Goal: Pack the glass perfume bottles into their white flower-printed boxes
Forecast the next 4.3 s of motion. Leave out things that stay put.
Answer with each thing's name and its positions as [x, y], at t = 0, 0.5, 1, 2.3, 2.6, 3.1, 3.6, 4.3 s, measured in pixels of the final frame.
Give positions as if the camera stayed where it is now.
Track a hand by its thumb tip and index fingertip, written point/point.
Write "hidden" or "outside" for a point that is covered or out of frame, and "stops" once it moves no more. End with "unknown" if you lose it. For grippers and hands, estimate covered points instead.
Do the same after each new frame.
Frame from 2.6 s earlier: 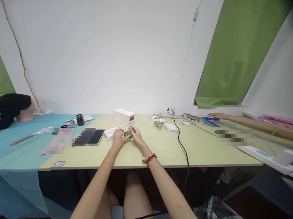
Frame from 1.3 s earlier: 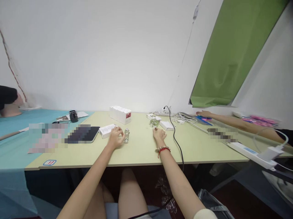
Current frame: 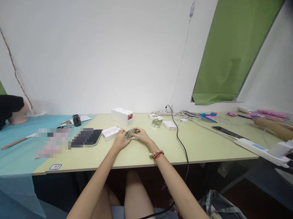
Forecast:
green glass perfume bottle: [130, 134] [157, 128] [165, 126] stops
small silver ring: hidden hidden [130, 135] [145, 128] [153, 128] stops
white perfume box with green print: [110, 133] [110, 133] [110, 133] [110, 133] [113, 131] [123, 133] [127, 130] [126, 129]
left hand: [130, 139]/[129, 135] [126, 136]/[128, 135] [126, 137]/[128, 136] [122, 134]/[123, 133] [117, 135]/[113, 128] [128, 137]/[122, 131] [126, 135]/[123, 125] [126, 135]/[123, 125]
right hand: [131, 134]/[131, 130] [158, 129]/[160, 126] [168, 130]/[170, 125] [144, 129]/[144, 129] [153, 129]/[153, 128] [152, 130]/[153, 131] [134, 127]/[133, 128] [135, 128]/[134, 127]

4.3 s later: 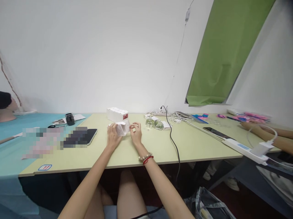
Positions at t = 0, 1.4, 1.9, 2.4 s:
white perfume box with green print: [121, 128] [117, 131] [116, 130] [124, 135]
white cardboard insert: [127, 127] [138, 121] [180, 127] [177, 133]
right hand: [130, 127]/[129, 126] [146, 123]/[149, 121] [193, 128]/[189, 125] unknown

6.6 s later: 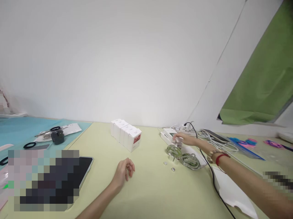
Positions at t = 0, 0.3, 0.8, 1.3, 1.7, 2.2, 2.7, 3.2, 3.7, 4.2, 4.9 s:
white perfume box with red print: [135, 140] [135, 140] [137, 154] [135, 169] [133, 165] [133, 168] [132, 168] [131, 169] [132, 172] stops
left hand: [129, 159]/[134, 171] [129, 158]/[133, 169] [135, 169]/[129, 153] [135, 177]/[135, 158] [134, 172]/[133, 156] [134, 173]/[134, 158] [131, 171]/[132, 156] [131, 171]/[132, 156] [134, 178]/[135, 161] [131, 178]/[134, 161] [131, 177]/[134, 160]

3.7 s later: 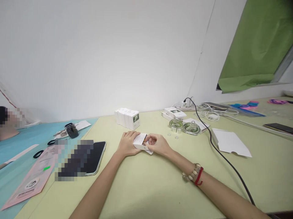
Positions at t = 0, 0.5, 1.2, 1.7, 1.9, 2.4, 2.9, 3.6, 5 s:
white perfume box with red print: [140, 141] [140, 142] [140, 141] [137, 138] [135, 137] [122, 135] [118, 134] [118, 137] [118, 137]
white cardboard insert: hidden hidden hidden [145, 137] [145, 135] [139, 134] [141, 136] [142, 135] [133, 135]
red glass perfume bottle: hidden hidden hidden hidden hidden hidden hidden [156, 135] [148, 142]
yellow perfume cap: hidden hidden hidden hidden [150, 133] [150, 133] [156, 130] [161, 126] [168, 127]
left hand: [143, 148]/[142, 135] [141, 149]/[141, 136] [141, 149]/[141, 135] [139, 145]/[137, 132] [135, 142]/[134, 131] [118, 139]/[120, 129] [122, 137]/[126, 124] [140, 142]/[141, 135] [148, 144]/[147, 141]
right hand: [145, 145]/[146, 142] [143, 146]/[143, 143] [143, 142]/[142, 141] [147, 137]/[146, 137] [149, 135]/[147, 135] [149, 134]/[148, 134] [153, 130]/[152, 131] [163, 127]/[159, 124] [167, 127]/[165, 125]

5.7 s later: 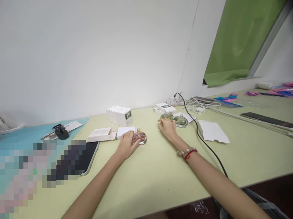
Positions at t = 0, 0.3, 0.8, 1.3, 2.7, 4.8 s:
red glass perfume bottle: [140, 137] [140, 137] [139, 138] [140, 138] [140, 137] [181, 125]
small gold ring: [139, 130] [139, 130] [140, 129] [153, 125] [156, 128] [156, 128]
left hand: [139, 140]/[138, 137] [139, 140]/[138, 138] [139, 140]/[138, 137] [139, 140]/[138, 136] [139, 140]/[138, 136] [137, 143]/[133, 133]
right hand: [160, 123]/[158, 122] [144, 126]/[142, 125] [141, 127]/[138, 125] [155, 126]/[153, 126] [163, 133]/[161, 128] [179, 131]/[187, 123]

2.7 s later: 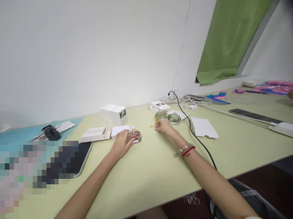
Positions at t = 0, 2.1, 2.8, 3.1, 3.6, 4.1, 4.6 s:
white perfume box with red print: [94, 134] [94, 134] [94, 134] [94, 134] [103, 134] [105, 138] [109, 151]
white cardboard insert: [119, 131] [123, 131] [124, 131] [132, 132] [128, 131] [133, 128] [196, 119]
red glass perfume bottle: [135, 136] [174, 122] stops
left hand: [133, 139]/[133, 135] [132, 141]/[128, 132] [129, 140]/[122, 129] [128, 140]/[128, 132] [118, 137]/[118, 131] [120, 139]/[114, 131] [128, 151]/[122, 140]
right hand: [157, 130]/[156, 126] [173, 129]/[180, 120] [165, 120]/[177, 107] [138, 136]/[136, 124] [139, 137]/[129, 128] [142, 136]/[133, 136] [206, 124]/[201, 112]

